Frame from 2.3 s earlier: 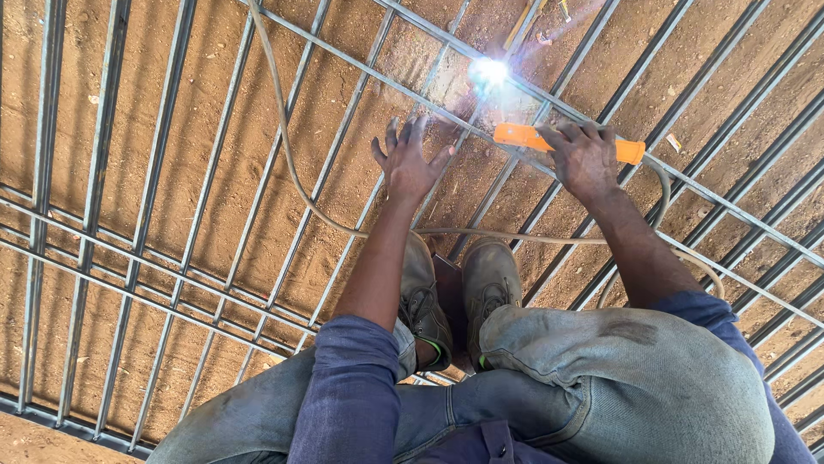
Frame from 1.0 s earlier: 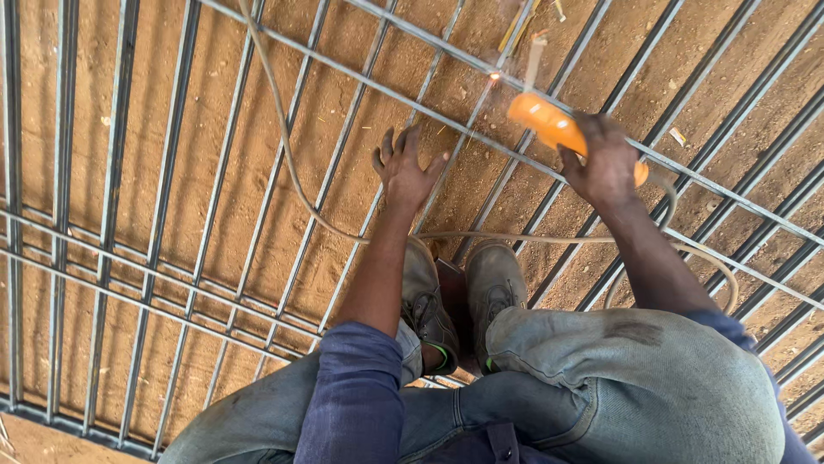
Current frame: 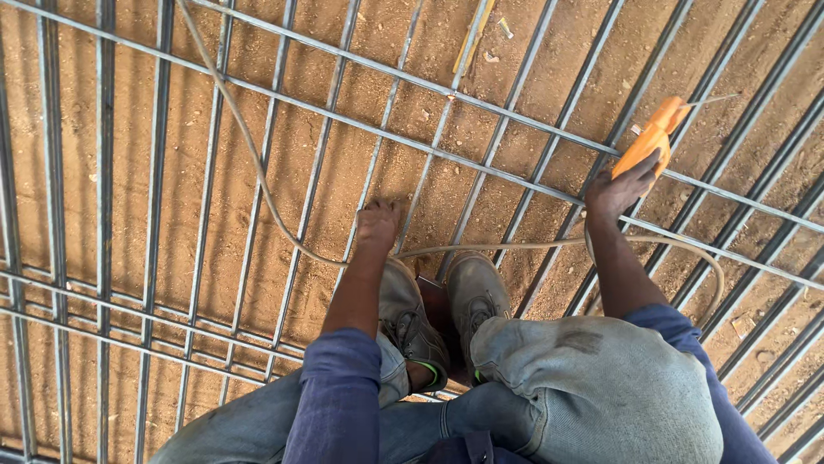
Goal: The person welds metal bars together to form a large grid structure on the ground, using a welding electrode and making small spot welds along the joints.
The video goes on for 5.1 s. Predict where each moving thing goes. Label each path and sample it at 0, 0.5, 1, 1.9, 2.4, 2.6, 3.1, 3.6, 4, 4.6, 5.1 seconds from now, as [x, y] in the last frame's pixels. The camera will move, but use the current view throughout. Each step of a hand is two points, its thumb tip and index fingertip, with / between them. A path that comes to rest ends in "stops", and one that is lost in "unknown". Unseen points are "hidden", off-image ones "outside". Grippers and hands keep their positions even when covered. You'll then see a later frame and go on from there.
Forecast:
orange welding electrode holder: [649, 144] [643, 145] [653, 162] [632, 178] stops
small blue and white tape measure: hidden [395, 199] [403, 186] [454, 199] [494, 217] [497, 216] [494, 215] [473, 223] [430, 217] [363, 224] [365, 221]
left hand: [381, 230]/[393, 197] [399, 214]/[384, 180] [399, 181]/[401, 170] [448, 183]/[447, 174] [411, 154]/[424, 142] [407, 151]/[418, 140] [412, 159]/[422, 144] [491, 247]/[469, 190] [442, 214]/[421, 183] [372, 219]/[369, 219] [372, 217]/[371, 217]
right hand: [609, 176]/[665, 152] [604, 172]/[662, 161] [613, 193]/[667, 177] [486, 193]/[481, 178] [494, 195]/[504, 194] [498, 195]/[508, 196] [495, 200]/[492, 197] [476, 210]/[472, 194] [473, 150]/[473, 176] [455, 176]/[456, 166] [427, 169]/[429, 150]

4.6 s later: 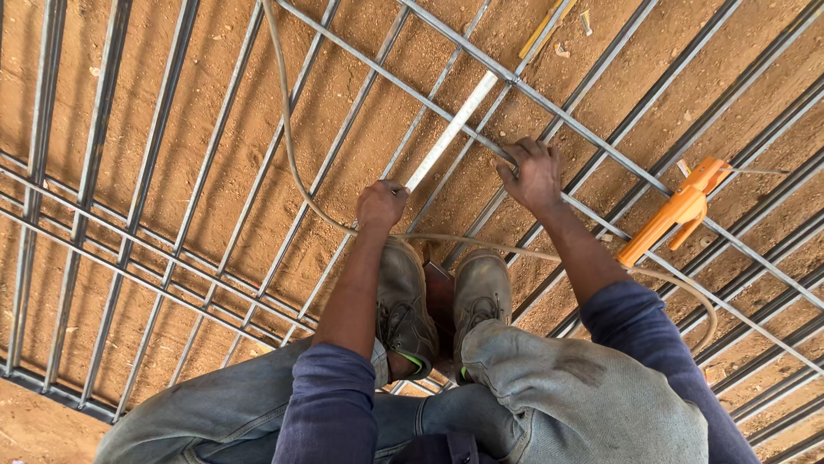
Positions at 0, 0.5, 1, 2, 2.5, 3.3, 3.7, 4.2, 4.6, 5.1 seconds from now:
orange welding electrode holder: [677, 209] [677, 209] [677, 209] [677, 209] [683, 205] [601, 202] [515, 201] [509, 197] stops
left hand: [407, 191]/[403, 191] [407, 189]/[406, 189] [406, 191]/[405, 189] [411, 188]/[407, 189] [421, 171]/[398, 153] [425, 158]/[414, 100] [426, 157]/[414, 98] [426, 156]/[414, 94] [431, 155]/[413, 93] [433, 152]/[413, 90]
right hand: [504, 164]/[508, 153] [477, 150]/[484, 130] [469, 134]/[476, 135] [465, 137]/[479, 125] [653, 213]/[703, 205] [590, 223]/[598, 200] [509, 226]/[537, 183] [503, 225]/[526, 184] stops

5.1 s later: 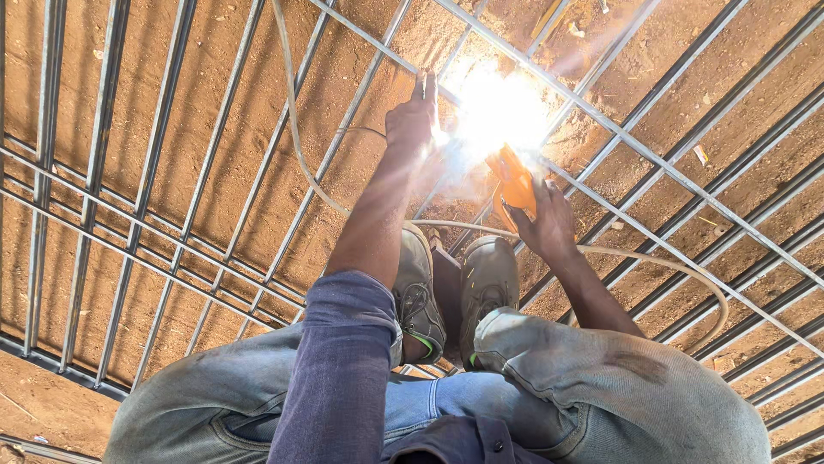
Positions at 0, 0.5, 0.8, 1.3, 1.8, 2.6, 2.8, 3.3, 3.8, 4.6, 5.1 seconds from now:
left hand: [444, 136]/[426, 70] [444, 141]/[426, 71] [448, 141]/[425, 69] [439, 139]/[425, 69] [439, 140]/[423, 69] [417, 123]/[421, 65] [419, 126]/[420, 65] [418, 109]/[421, 66] [418, 122]/[420, 66] stops
right hand: [512, 212]/[538, 174] [512, 207]/[533, 168] [511, 208]/[536, 169] [510, 210]/[533, 166] [509, 208]/[535, 165] [509, 208]/[504, 173] stops

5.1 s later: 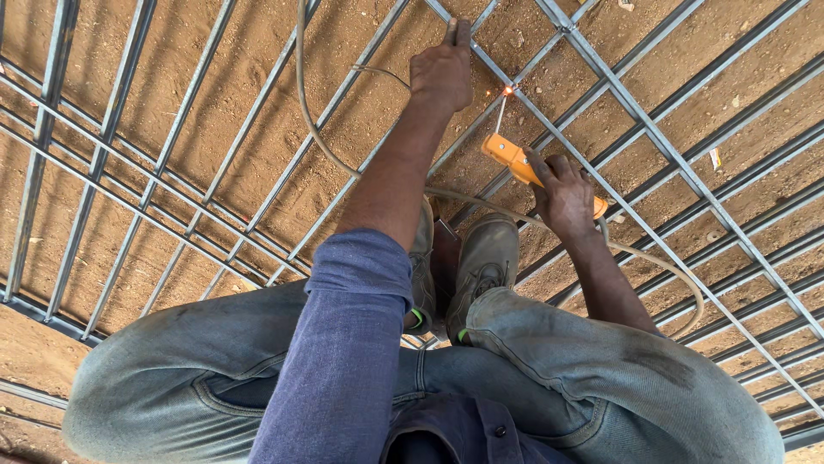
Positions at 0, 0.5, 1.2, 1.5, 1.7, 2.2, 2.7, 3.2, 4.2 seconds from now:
orange welding electrode holder: [530, 169] [535, 169] [532, 168] [535, 169] [539, 170] [672, 166] [731, 176] [716, 193] [699, 206]
left hand: [447, 81]/[458, 17] [455, 95]/[456, 18] [446, 86]/[453, 21] [446, 86]/[455, 20] [449, 81]/[456, 25] [472, 86]/[448, 42] [437, 83]/[432, 89] outside [577, 315]/[578, 302]
right hand: [532, 185]/[527, 150] [534, 185]/[532, 149] [540, 182]/[531, 148] [538, 182]/[531, 151] [536, 183]/[536, 151] [655, 167]/[690, 156] [688, 207]/[755, 191] [676, 211]/[749, 217] [580, 160]/[607, 120]

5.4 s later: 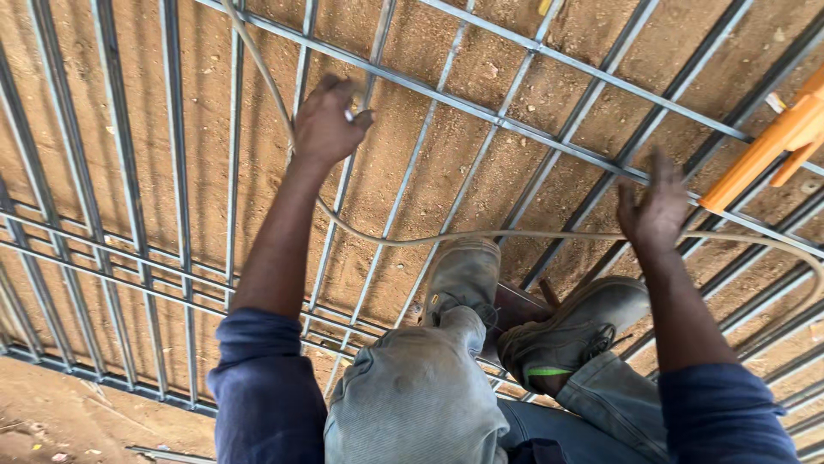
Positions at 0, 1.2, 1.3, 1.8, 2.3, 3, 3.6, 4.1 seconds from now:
small blue and white tape measure: [348, 117] hidden hidden hidden hidden hidden [283, 118] [290, 126]
left hand: [371, 115]/[359, 87] [407, 106]/[398, 12] [409, 104]/[400, 10] [378, 98]/[382, 8] [395, 108]/[420, 45] [395, 83]/[403, 12] [339, 113]/[309, 67] [334, 110]/[305, 56]
right hand: [614, 179]/[656, 145] [578, 172]/[642, 102] [581, 172]/[646, 102] [564, 165]/[624, 89] [588, 165]/[631, 122] [745, 207]/[759, 197] [759, 211]/[764, 221] [772, 243]/[770, 235]

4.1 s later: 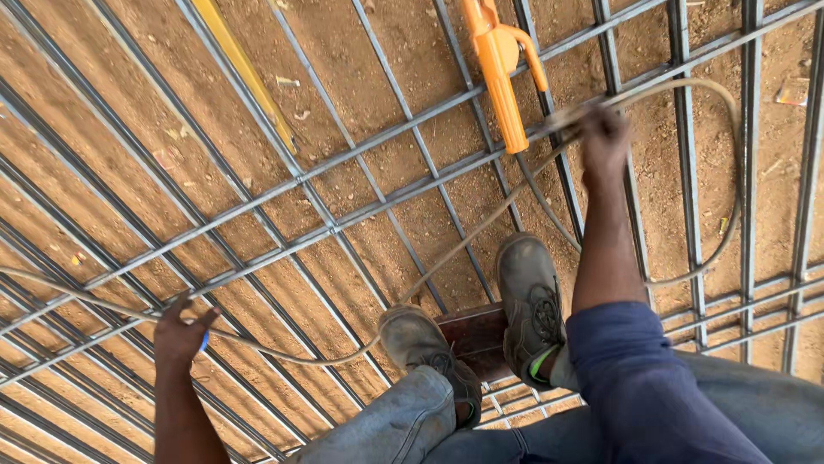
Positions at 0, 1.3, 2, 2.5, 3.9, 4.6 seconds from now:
orange welding electrode holder: [496, 67] [496, 67] [496, 67] [496, 67] [492, 35] [365, 207]
short metal piece: [574, 116] [375, 198] [336, 202] [311, 175] hidden hidden
left hand: [220, 309]/[186, 293] [277, 251]/[212, 207] [276, 254]/[214, 210] [281, 256]/[219, 215] [272, 261]/[212, 213] [279, 266]/[215, 216]
right hand: [597, 111]/[586, 108] [373, 196]/[371, 191] [324, 199]/[321, 207] [301, 159]/[301, 167] [494, 86]/[498, 42] [373, 244]/[361, 181]

